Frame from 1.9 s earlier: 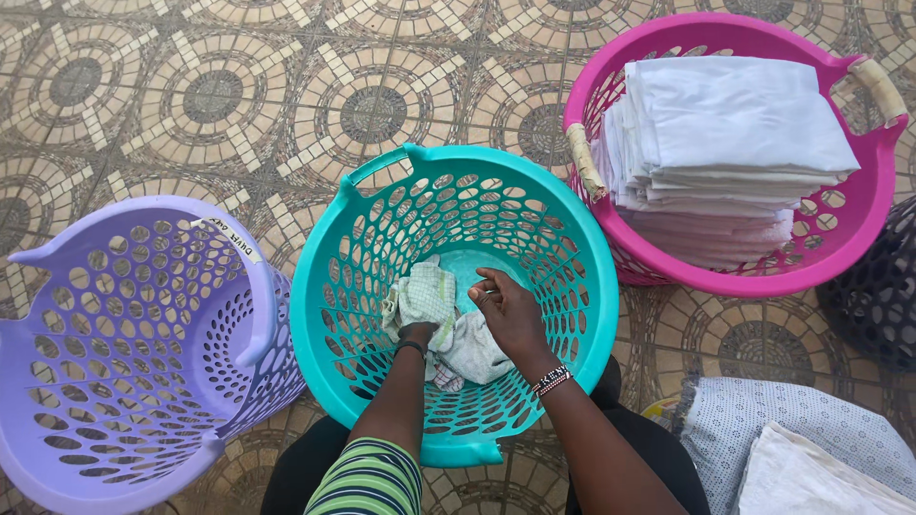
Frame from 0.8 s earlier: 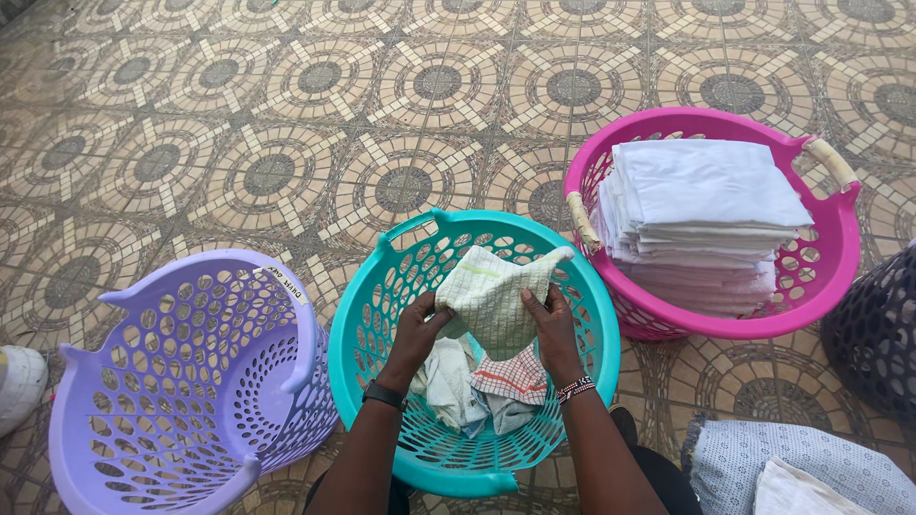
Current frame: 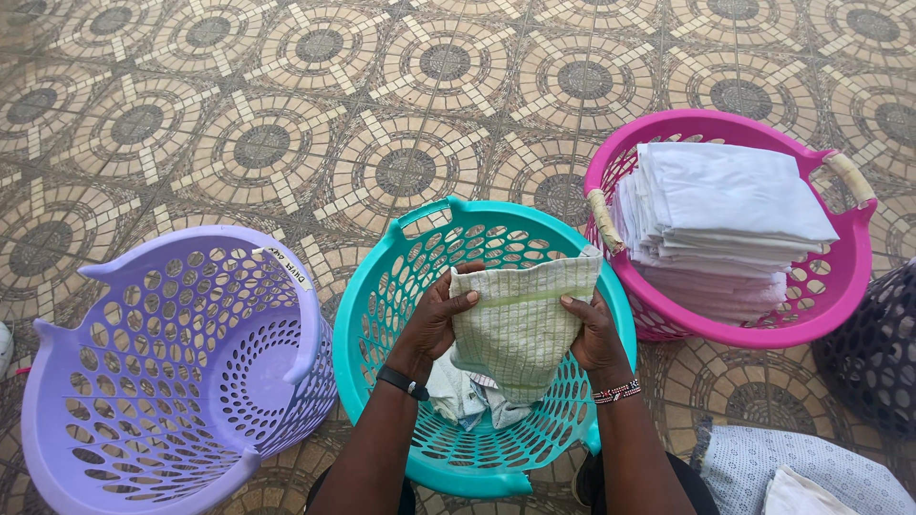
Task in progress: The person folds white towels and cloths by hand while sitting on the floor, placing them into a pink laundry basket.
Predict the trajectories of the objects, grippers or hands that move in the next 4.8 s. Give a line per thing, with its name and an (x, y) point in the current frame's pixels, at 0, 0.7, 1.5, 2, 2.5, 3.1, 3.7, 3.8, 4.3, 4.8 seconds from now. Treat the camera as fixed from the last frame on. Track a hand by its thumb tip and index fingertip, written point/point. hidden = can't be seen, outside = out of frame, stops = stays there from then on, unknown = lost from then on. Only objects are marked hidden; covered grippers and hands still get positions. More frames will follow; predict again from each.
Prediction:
green checked cloth: (518, 326) (528, 372) (512, 355) (529, 332) (557, 327) (579, 313) (566, 305) (570, 311) (595, 317) (576, 300)
left hand: (482, 302)/(483, 271) (522, 379)/(532, 377) (522, 326)/(518, 323) (527, 353)/(519, 325) (489, 346)/(501, 345) (498, 328)/(493, 325) (474, 300)/(477, 304) (485, 307)/(483, 306) (505, 347)/(512, 340) (477, 291)/(476, 284)
right hand: (553, 308)/(569, 270) (549, 314)/(542, 320) (528, 329)/(521, 319) (549, 312)/(538, 315) (624, 294)/(615, 296) (666, 294)/(658, 292) (657, 295)/(650, 292) (666, 293)/(657, 291) (689, 292)/(676, 291) (684, 291)/(676, 297)

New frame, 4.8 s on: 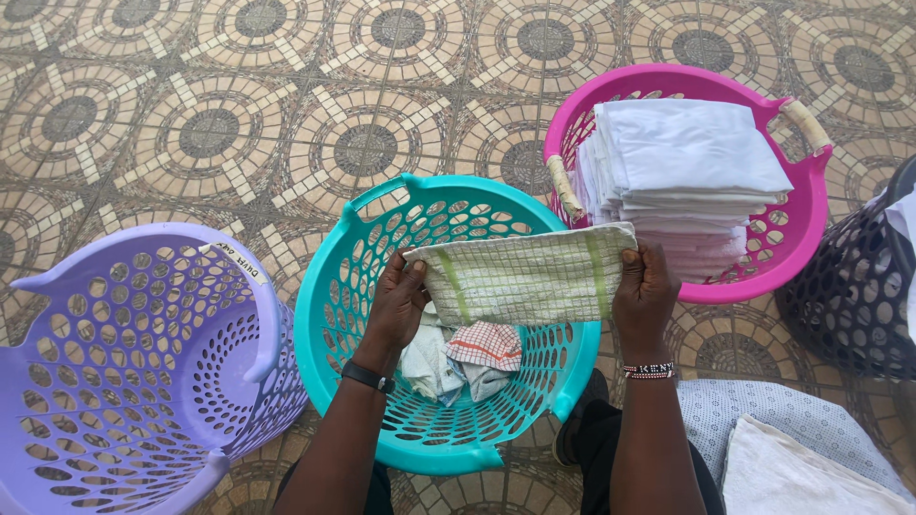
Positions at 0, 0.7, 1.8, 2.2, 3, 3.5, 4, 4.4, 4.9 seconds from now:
green checked cloth: (522, 278) (522, 290) (624, 334) (818, 500) outside (779, 454) stops
red checked cloth: (485, 345) (485, 345) (485, 345) (485, 345) (485, 345) (485, 345) (485, 345) (497, 336) (486, 321)
left hand: (430, 274)/(429, 267) (454, 283)/(459, 285) (574, 384)/(586, 327) (762, 514)/(797, 484) unknown
right hand: (636, 258)/(629, 265) (614, 251)/(605, 262) (777, 347)/(770, 336) outside outside (527, 339)/(522, 337) (453, 299)/(450, 298) (499, 283)/(496, 283) (519, 284)/(515, 285)

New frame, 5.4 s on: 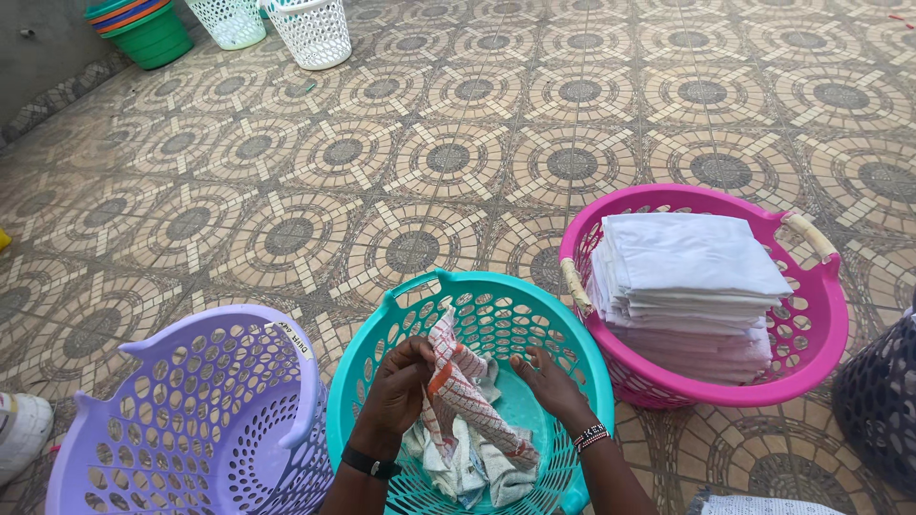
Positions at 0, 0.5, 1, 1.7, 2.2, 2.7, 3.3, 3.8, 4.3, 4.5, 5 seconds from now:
red checked cloth: (465, 389) (440, 354) (462, 345) (479, 359) (480, 371) (684, 465) outside outside outside outside outside
left hand: (436, 374)/(432, 365) (378, 351)/(368, 342) (387, 349)/(388, 331) (401, 344)/(403, 348) (391, 333)/(401, 342) (586, 445)/(596, 440) outside outside outside outside outside
right hand: (513, 357)/(524, 355) (483, 353)/(505, 339) (508, 363)/(522, 314) (550, 341)/(549, 349) (561, 325)/(555, 341) (820, 445)/(814, 452) outside outside outside outside outside

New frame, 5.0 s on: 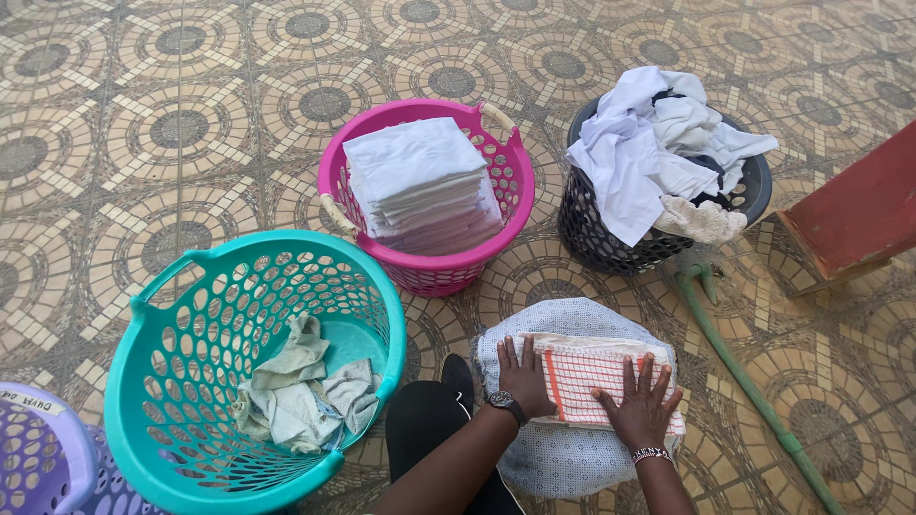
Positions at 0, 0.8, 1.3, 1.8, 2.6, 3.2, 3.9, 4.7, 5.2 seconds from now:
red checked cloth: (594, 383) (574, 359) stops
white terry cloth: (352, 392) (348, 388) (345, 360) (290, 321) (306, 348) (269, 334) (294, 333) (311, 326) (479, 285)
left hand: (564, 416)/(542, 359) (357, 423)/(356, 413) (333, 356)/(332, 354) (256, 343)/(248, 326) (191, 340)/(199, 340) (151, 345)/(150, 349) (174, 356)/(178, 351) (130, 332)/(136, 338) (364, 303)/(367, 290)
right hand: (598, 400)/(632, 363) (273, 326)/(283, 306) (303, 308)/(306, 298) (295, 305)/(268, 323) (315, 279)/(279, 301) (291, 303)/(294, 287) (308, 295)/(311, 286) (326, 261)/(329, 277) (524, 262)/(523, 256)

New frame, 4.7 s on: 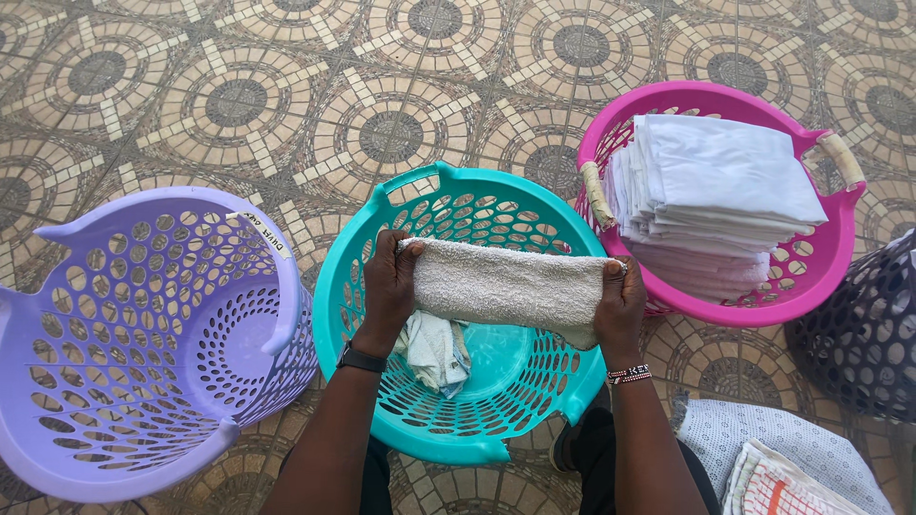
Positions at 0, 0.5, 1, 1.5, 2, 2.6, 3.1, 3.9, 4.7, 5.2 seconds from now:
white terry cloth: (508, 289) (704, 343) (774, 512) (770, 508) (762, 511) (786, 493) (786, 493) (786, 493) (786, 493) hidden
greenish-grey terry cloth: (456, 295) (456, 295) (456, 295) (456, 295) (456, 295) (456, 295) (456, 295) (463, 284) (517, 265) (459, 277)
left hand: (411, 246)/(409, 251) (663, 347)/(678, 337) outside outside outside (585, 343)/(556, 300) (449, 332)/(453, 326) (444, 322)/(448, 320) (487, 238)/(486, 230) (397, 244)/(398, 233)
right hand: (618, 263)/(605, 278) (877, 397)/(880, 388) outside outside outside (731, 399)/(780, 372) (494, 281)/(513, 250) (518, 279)/(529, 261) (554, 274)/(555, 258) (512, 272)/(518, 266)

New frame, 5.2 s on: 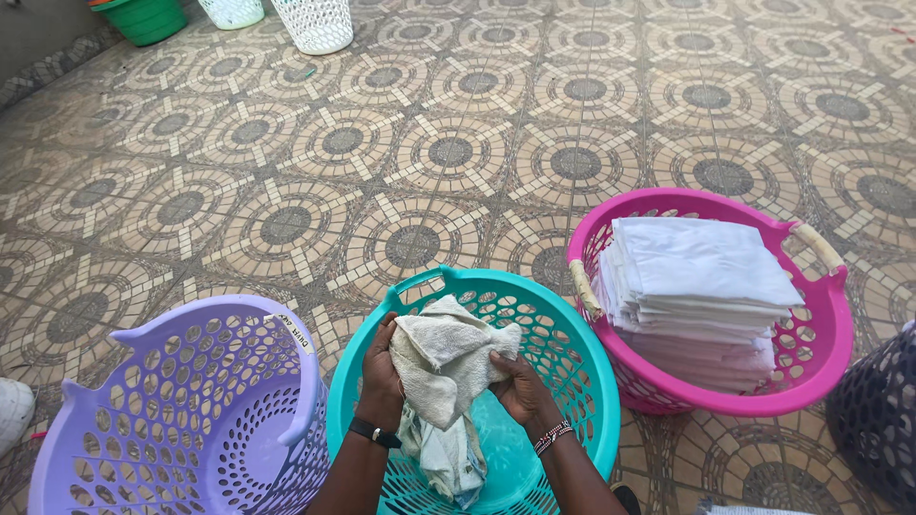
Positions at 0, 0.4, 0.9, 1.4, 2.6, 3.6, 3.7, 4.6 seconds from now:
greenish-grey terry cloth: (448, 358) (470, 385) (481, 361) (479, 341) (480, 360) (482, 364) (482, 363) (478, 331)
left hand: (396, 330)/(398, 320) (390, 317)/(392, 307) (405, 324)/(402, 303) (408, 332)/(400, 305) (395, 319)/(397, 330) (475, 359)/(487, 346) (460, 351)/(466, 341) (480, 369)/(487, 345)
right hand: (496, 353)/(507, 350) (568, 363)/(550, 360) (536, 345)/(522, 345) (554, 349)/(584, 301) (559, 341)/(555, 325) (500, 355)/(498, 339) (513, 349)/(510, 335) (481, 365)/(488, 344)

